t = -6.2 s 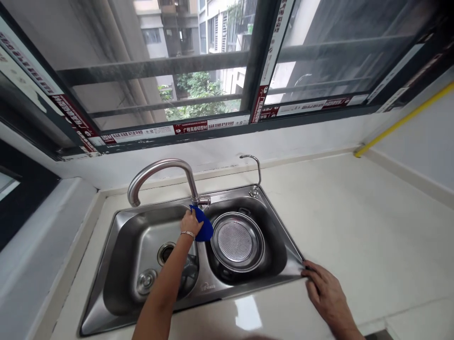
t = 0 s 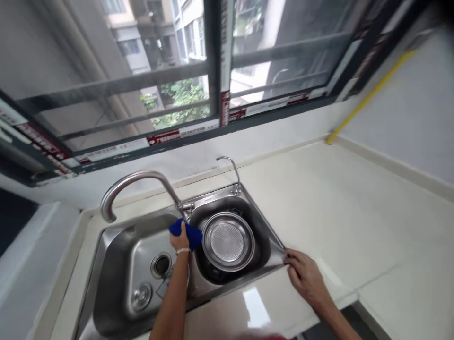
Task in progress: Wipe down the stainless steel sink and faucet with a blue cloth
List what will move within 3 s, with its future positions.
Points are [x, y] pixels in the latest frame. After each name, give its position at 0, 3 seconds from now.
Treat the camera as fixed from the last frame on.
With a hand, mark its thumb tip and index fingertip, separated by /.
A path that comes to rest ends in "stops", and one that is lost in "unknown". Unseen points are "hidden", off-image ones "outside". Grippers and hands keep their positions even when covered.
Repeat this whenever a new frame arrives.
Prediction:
blue cloth: [188, 233] outside
right hand: [292, 267]/[286, 263] outside

